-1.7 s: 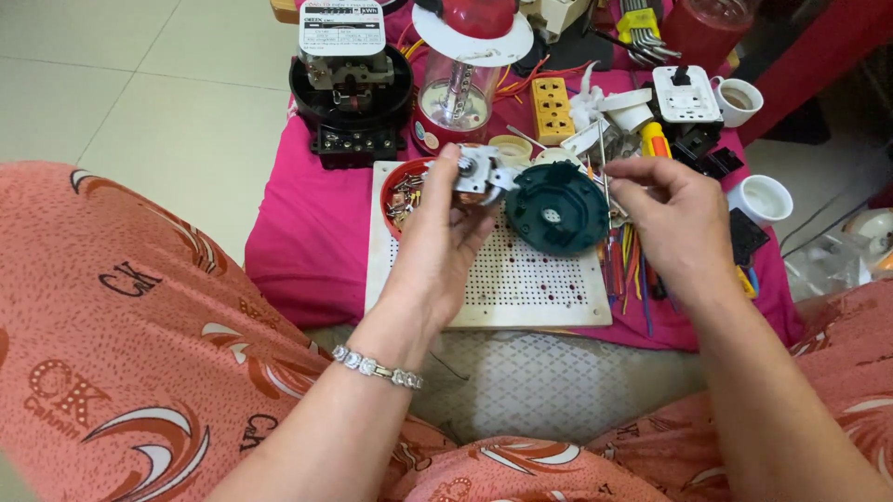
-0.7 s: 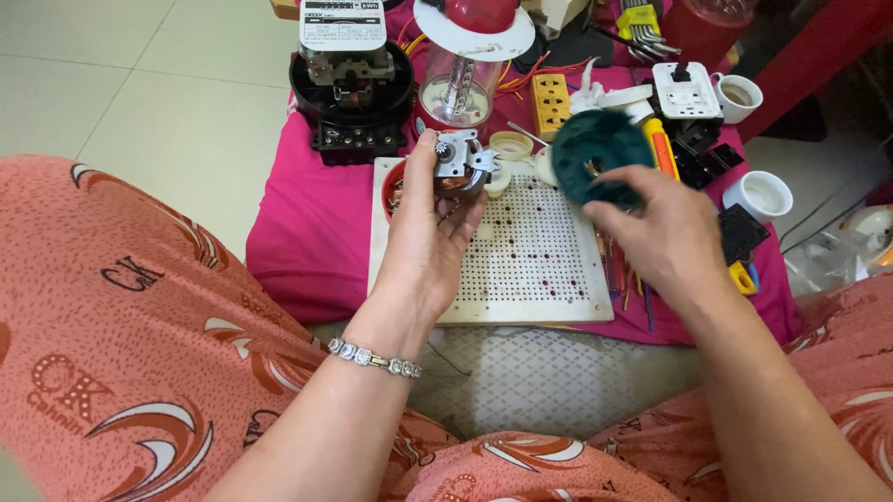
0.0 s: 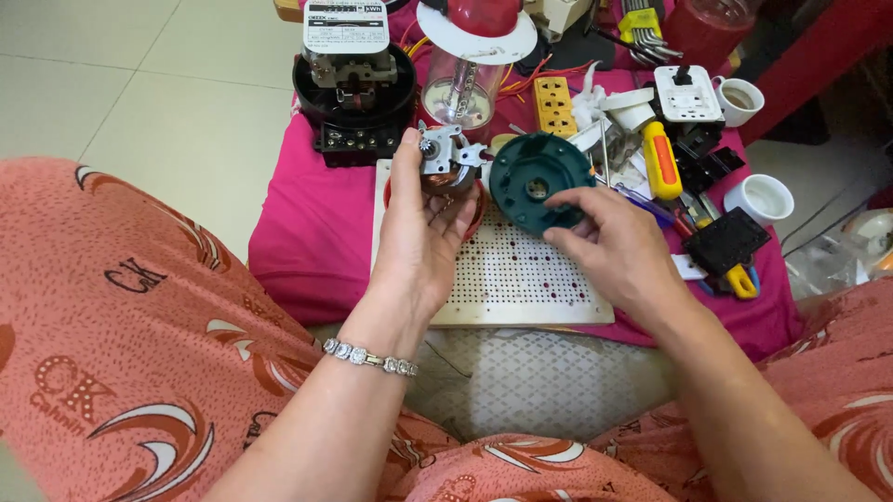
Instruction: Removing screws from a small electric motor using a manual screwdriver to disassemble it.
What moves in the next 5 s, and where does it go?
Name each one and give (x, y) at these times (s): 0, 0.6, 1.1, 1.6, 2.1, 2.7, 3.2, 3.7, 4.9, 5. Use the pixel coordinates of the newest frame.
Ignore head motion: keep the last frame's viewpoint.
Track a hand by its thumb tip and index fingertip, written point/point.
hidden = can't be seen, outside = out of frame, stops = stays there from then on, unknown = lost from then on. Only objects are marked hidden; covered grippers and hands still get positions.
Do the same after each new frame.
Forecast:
small electric motor: (446, 159) (424, 146) (400, 122) (417, 137) (467, 165) (456, 164) (492, 162) (496, 170) (464, 183) (464, 184)
dark green round plastic cover: (541, 185) (550, 177) (577, 171) (629, 143) (616, 140) (604, 146) stops
red dish of screws: (474, 209) (452, 206) (434, 203) (448, 212) (514, 246) (516, 258) stops
left hand: (410, 122)/(444, 155) (383, 113)/(423, 142) (399, 87)/(403, 126) (404, 101)/(409, 140) (439, 124)/(455, 153) (439, 137)/(453, 166) (517, 180)/(461, 130) (516, 213)/(476, 124) (475, 172)/(435, 180) (478, 175)/(436, 181)
right hand: (553, 239)/(551, 204) (560, 231)/(566, 202) (578, 218)/(589, 191) (619, 190)/(636, 160) (619, 180)/(645, 143) (563, 197)/(559, 181) (542, 167)/(518, 184) (528, 191)/(530, 167) (557, 229)/(549, 220) (556, 231)/(545, 225)

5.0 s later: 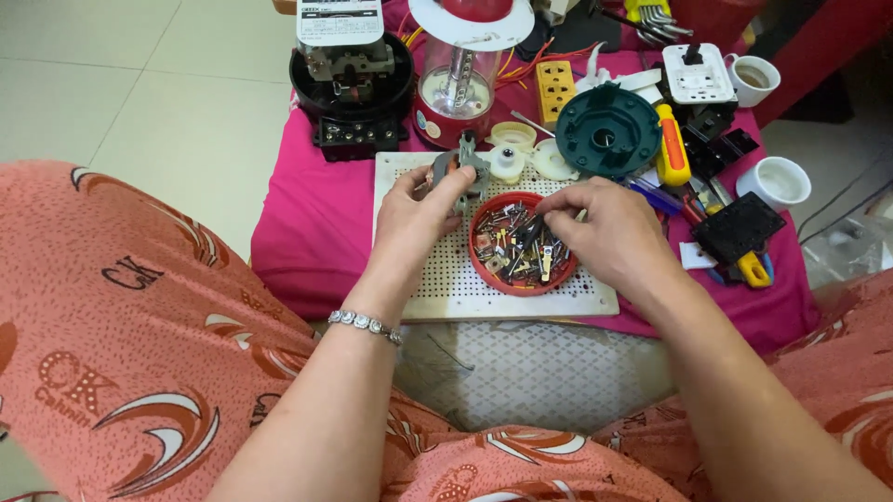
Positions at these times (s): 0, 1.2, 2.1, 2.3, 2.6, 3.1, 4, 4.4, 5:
small electric motor: (460, 176) (449, 168) (448, 168) (448, 167) (447, 167) (468, 164) (480, 173) (483, 174) (457, 153)
left hand: (473, 166)/(433, 174) (465, 163)/(425, 170) (463, 166)/(424, 169) (462, 165)/(423, 169) (463, 166)/(422, 170) (486, 179)/(435, 146) (504, 205)/(458, 132) (507, 204)/(460, 126) (480, 154)/(443, 144)
right hand: (554, 221)/(544, 214) (514, 223)/(523, 225) (517, 218)/(521, 226) (517, 228)/(523, 231) (518, 225)/(524, 228) (537, 182)/(539, 172) (530, 181)/(523, 173) (529, 188)/(527, 170) (555, 165)/(554, 155)

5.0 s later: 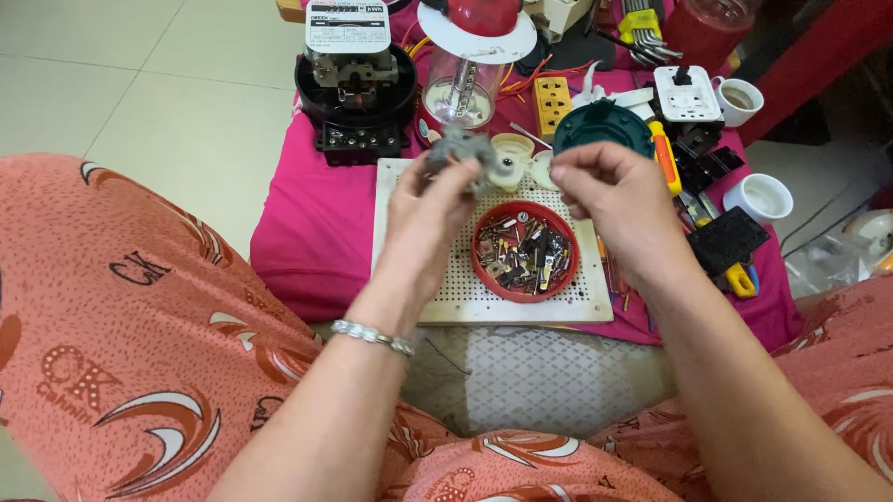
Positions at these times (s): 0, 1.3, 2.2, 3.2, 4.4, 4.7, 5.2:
small electric motor: (462, 159) (447, 161) (459, 169) (471, 179) (488, 190) (491, 192) (467, 206)
left hand: (486, 161)/(448, 150) (472, 167)/(413, 172) (490, 187)/(431, 164) (501, 211)/(450, 156) (515, 218)/(471, 168) (524, 211)/(475, 164) (441, 159)/(447, 181)
right hand: (557, 174)/(556, 164) (509, 230)/(534, 232) (529, 181)/(522, 183) (510, 190)/(506, 175) (521, 185)/(522, 177) (526, 187)/(526, 180) (487, 187)/(492, 173)

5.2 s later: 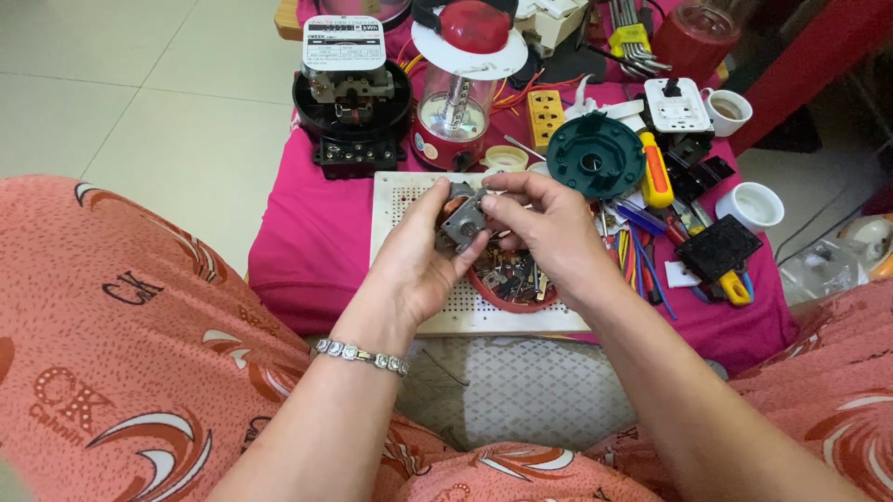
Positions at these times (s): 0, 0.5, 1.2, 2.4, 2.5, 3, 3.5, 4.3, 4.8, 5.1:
small electric motor: (465, 219) (444, 214) stops
left hand: (438, 173)/(444, 194) (419, 166)/(423, 190) (422, 171)/(425, 194) stops
right hand: (483, 200)/(489, 186) (491, 211)/(487, 194) (495, 214)/(489, 200) (525, 255)/(513, 240) (526, 257)/(512, 240) (526, 262)/(512, 245) stops

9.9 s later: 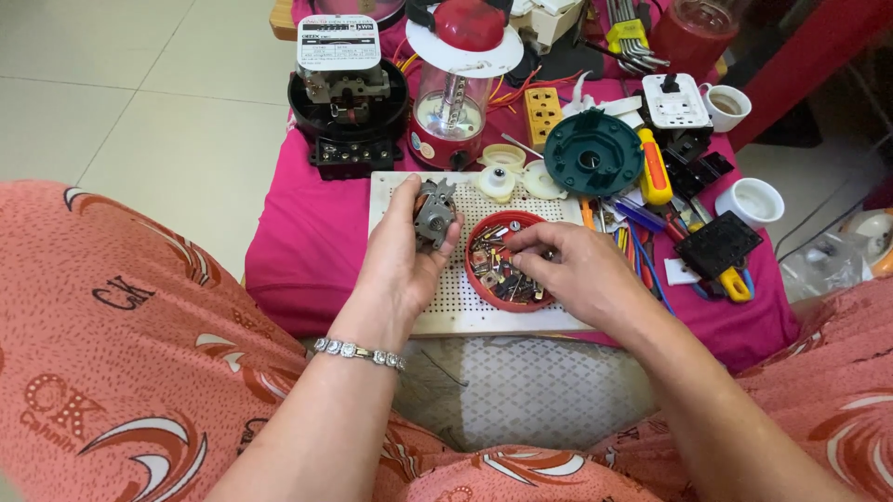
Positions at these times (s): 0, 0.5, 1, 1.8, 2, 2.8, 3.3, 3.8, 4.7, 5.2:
dark green round plastic cover: (593, 155) (593, 155) (593, 155) (593, 155) (593, 155) (591, 158) (538, 142) stops
long-shaft screwdriver: hidden hidden hidden hidden hidden hidden (595, 201) (596, 210) (590, 184) (517, 211)
left hand: (414, 170)/(425, 197) (415, 170)/(425, 195) (412, 168)/(425, 195) (415, 173)/(412, 191) (411, 175)/(410, 191) (408, 176)/(404, 195) (404, 177)/(404, 195) (403, 174)/(404, 195) (392, 168)/(405, 189) (411, 165)/(420, 183)
right hand: (523, 264)/(510, 251) (522, 267)/(509, 253) (526, 262)/(511, 249) (579, 236)/(573, 226) (593, 238)/(587, 235) (594, 213)/(602, 181) (606, 221)/(618, 208) (601, 230)/(603, 225) (585, 202)/(573, 198) (478, 216)/(493, 208)

